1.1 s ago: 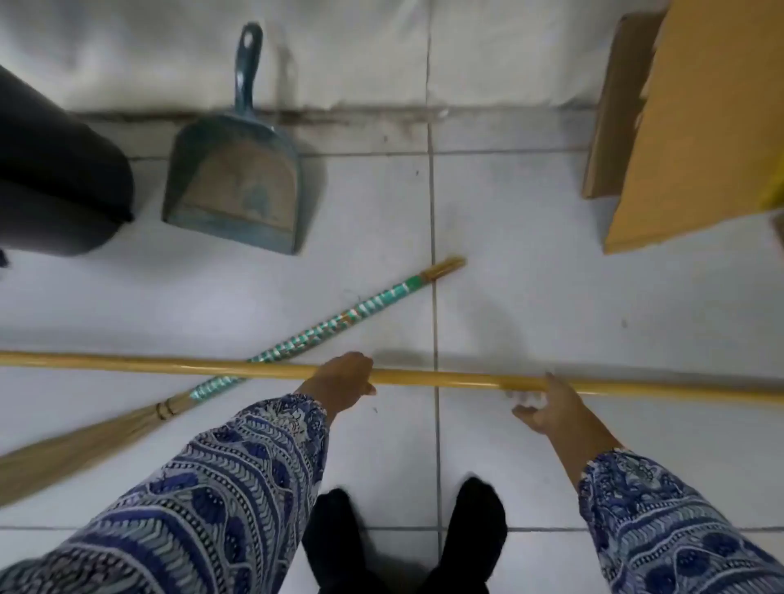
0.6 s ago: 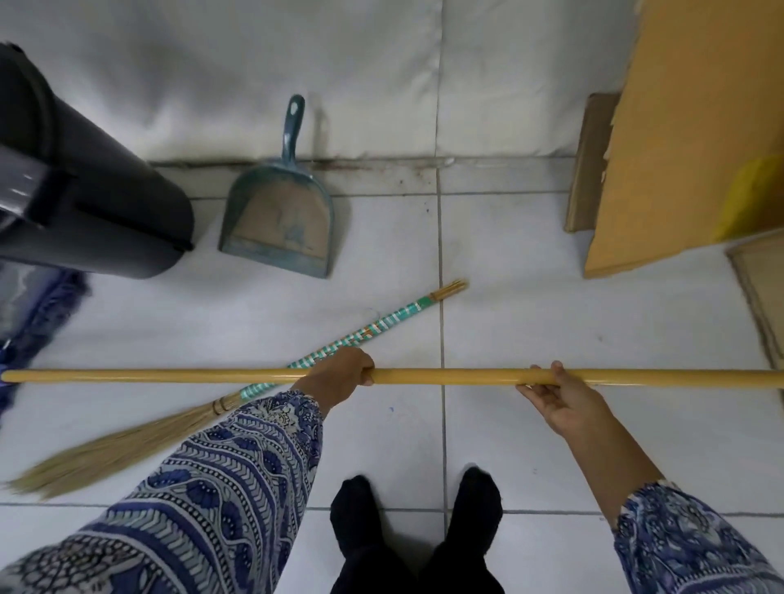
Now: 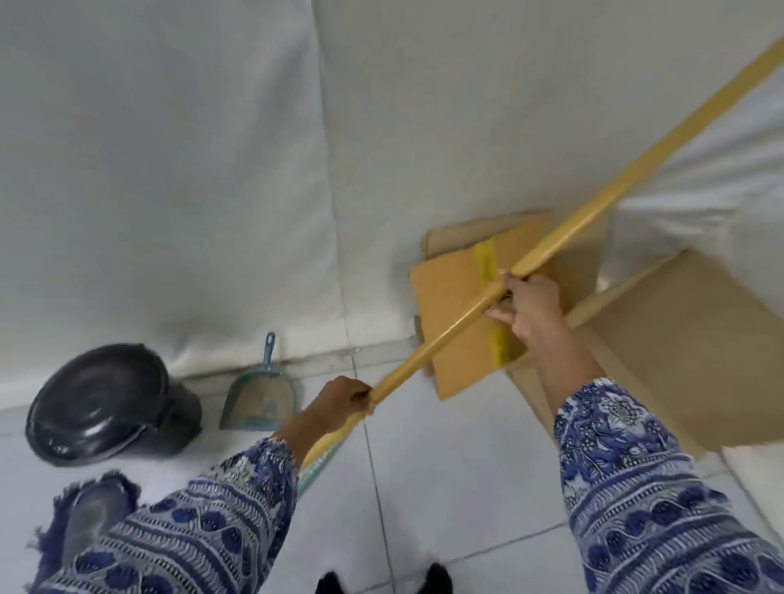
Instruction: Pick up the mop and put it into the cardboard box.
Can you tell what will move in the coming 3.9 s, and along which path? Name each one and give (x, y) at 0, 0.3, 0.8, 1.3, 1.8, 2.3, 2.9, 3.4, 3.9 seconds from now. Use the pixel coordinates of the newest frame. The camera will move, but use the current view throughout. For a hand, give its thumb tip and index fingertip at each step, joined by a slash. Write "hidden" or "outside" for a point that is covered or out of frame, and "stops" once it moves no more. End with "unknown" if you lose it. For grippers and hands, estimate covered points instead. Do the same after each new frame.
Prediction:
blue flat mop with yellow handle: (402, 374) (558, 280) outside outside outside outside outside (752, 110) outside
left hand: (384, 404)/(372, 409) (504, 336)/(506, 353) outside outside outside outside (771, 163)/(768, 163) (725, 152)/(722, 153) (740, 137)/(709, 141)
right hand: (509, 264)/(505, 265) (771, 30)/(742, 44) unknown

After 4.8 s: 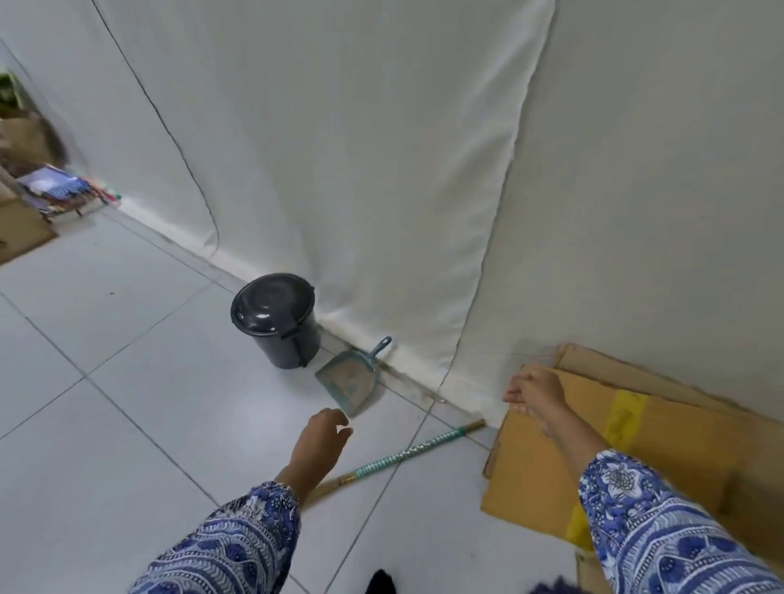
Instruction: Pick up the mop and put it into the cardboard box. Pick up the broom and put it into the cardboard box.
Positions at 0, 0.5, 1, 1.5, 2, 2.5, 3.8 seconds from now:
straw broom with green striped handle: (365, 472) (365, 472) (362, 473) (358, 399) (589, 436) outside outside
left hand: (347, 429)/(344, 426) (336, 448)/(334, 443) (348, 476)/(353, 469) (350, 420)/(349, 409) (580, 476)/(578, 454) outside outside
right hand: (507, 388)/(504, 389) (400, 443)/(399, 442) (400, 452)/(406, 456) (402, 361)/(407, 359) (752, 373)/outside unknown

